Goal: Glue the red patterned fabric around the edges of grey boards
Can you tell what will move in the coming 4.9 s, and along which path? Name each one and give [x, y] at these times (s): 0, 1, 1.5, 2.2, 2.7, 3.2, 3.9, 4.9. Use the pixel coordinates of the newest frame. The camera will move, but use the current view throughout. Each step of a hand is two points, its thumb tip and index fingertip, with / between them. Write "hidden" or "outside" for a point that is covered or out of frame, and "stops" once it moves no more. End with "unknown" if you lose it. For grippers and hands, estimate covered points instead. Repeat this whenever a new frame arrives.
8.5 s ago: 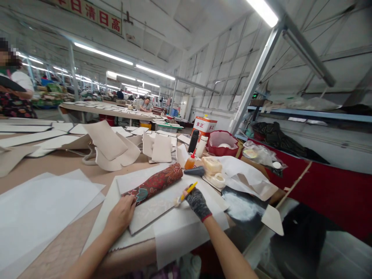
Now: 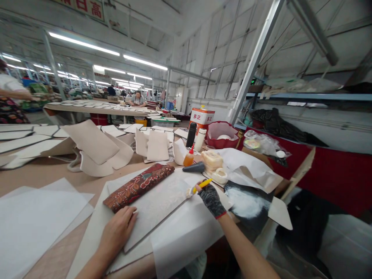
yellow-handled glue brush: [199, 188] [149, 230] [150, 226] [169, 217] [203, 185] [170, 209] [159, 217] [199, 184]
red patterned fabric piece with grey backing: [158, 205] [158, 205] [158, 205] [152, 205] [140, 186] stops
red patterned fabric piece with grey backing: hidden hidden hidden hidden [154, 211] [154, 211] [154, 211] [163, 197]
left hand: [137, 214]/[136, 212] [126, 220]/[132, 215] [127, 228]/[132, 227] [128, 207]/[129, 210] [113, 201]/[116, 202] [128, 221]/[134, 212] [130, 226]/[134, 221] [129, 214]/[131, 219]
right hand: [200, 182]/[201, 182] [137, 232]/[140, 230] [141, 227]/[145, 226] [162, 216]/[164, 215] [196, 184]/[199, 185] [161, 212]/[163, 212] [157, 212]/[159, 212] [200, 179]/[201, 181]

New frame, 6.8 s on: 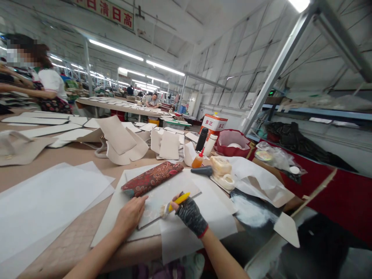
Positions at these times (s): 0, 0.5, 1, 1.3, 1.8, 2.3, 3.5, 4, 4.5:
yellow-handled glue brush: [176, 204] [160, 211] [163, 208] [180, 198] [180, 203] [175, 205] hidden hidden hidden
red patterned fabric piece with grey backing: [166, 196] [166, 196] [166, 196] [166, 196] [163, 200] [165, 197] [157, 179] [154, 180] [154, 180]
left hand: [143, 205]/[147, 199] [138, 203]/[143, 196] [139, 206]/[145, 199] [142, 217]/[144, 218] [144, 207]/[145, 208] [142, 215]/[146, 217] [136, 181]/[137, 177] [149, 209]/[148, 215] [145, 211]/[145, 214]
right hand: [177, 198]/[178, 198] [151, 214]/[154, 213] [157, 208]/[160, 209] [175, 198]/[177, 200] [179, 198]/[181, 200] [173, 201]/[174, 202] unknown

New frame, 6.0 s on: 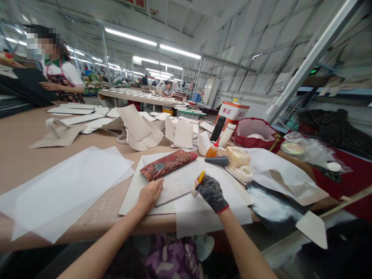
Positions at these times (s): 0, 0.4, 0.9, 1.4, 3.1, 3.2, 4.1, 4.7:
yellow-handled glue brush: [199, 181] [166, 194] [172, 193] [212, 181] hidden hidden [212, 178] [222, 172]
red patterned fabric piece with grey backing: [177, 184] [177, 184] [177, 184] [180, 180] [167, 163] stops
left hand: [161, 184]/[163, 181] [155, 179]/[159, 178] [160, 187]/[163, 187] [159, 187]/[161, 189] [168, 187]/[168, 187] [168, 187]/[168, 187] [164, 184]/[164, 186] [164, 183]/[163, 185]
right hand: [191, 181]/[193, 182] [162, 193]/[163, 194] [173, 190]/[173, 189] [208, 177]/[210, 179] unknown

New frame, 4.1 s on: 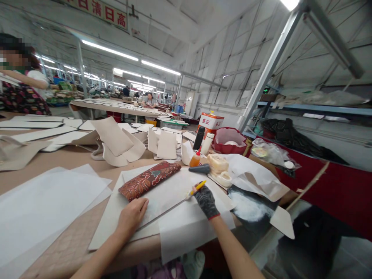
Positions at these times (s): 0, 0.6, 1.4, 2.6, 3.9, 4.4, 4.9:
yellow-handled glue brush: [196, 189] [206, 182] [156, 211] [183, 196] [211, 195] [210, 182] [175, 197]
red patterned fabric piece with grey backing: [164, 197] [164, 197] [164, 197] [161, 197] [150, 179] stops
left hand: [147, 202]/[147, 205] [147, 202]/[147, 204] [141, 201]/[144, 203] [140, 211]/[143, 213] [148, 205]/[147, 209] [147, 206]/[146, 210] [146, 204]/[147, 205]
right hand: [193, 186]/[194, 188] [204, 180]/[205, 181] [154, 209]/[156, 209] [180, 192]/[182, 194] [208, 193]/[209, 194] [205, 180]/[206, 182] [175, 194]/[176, 194]

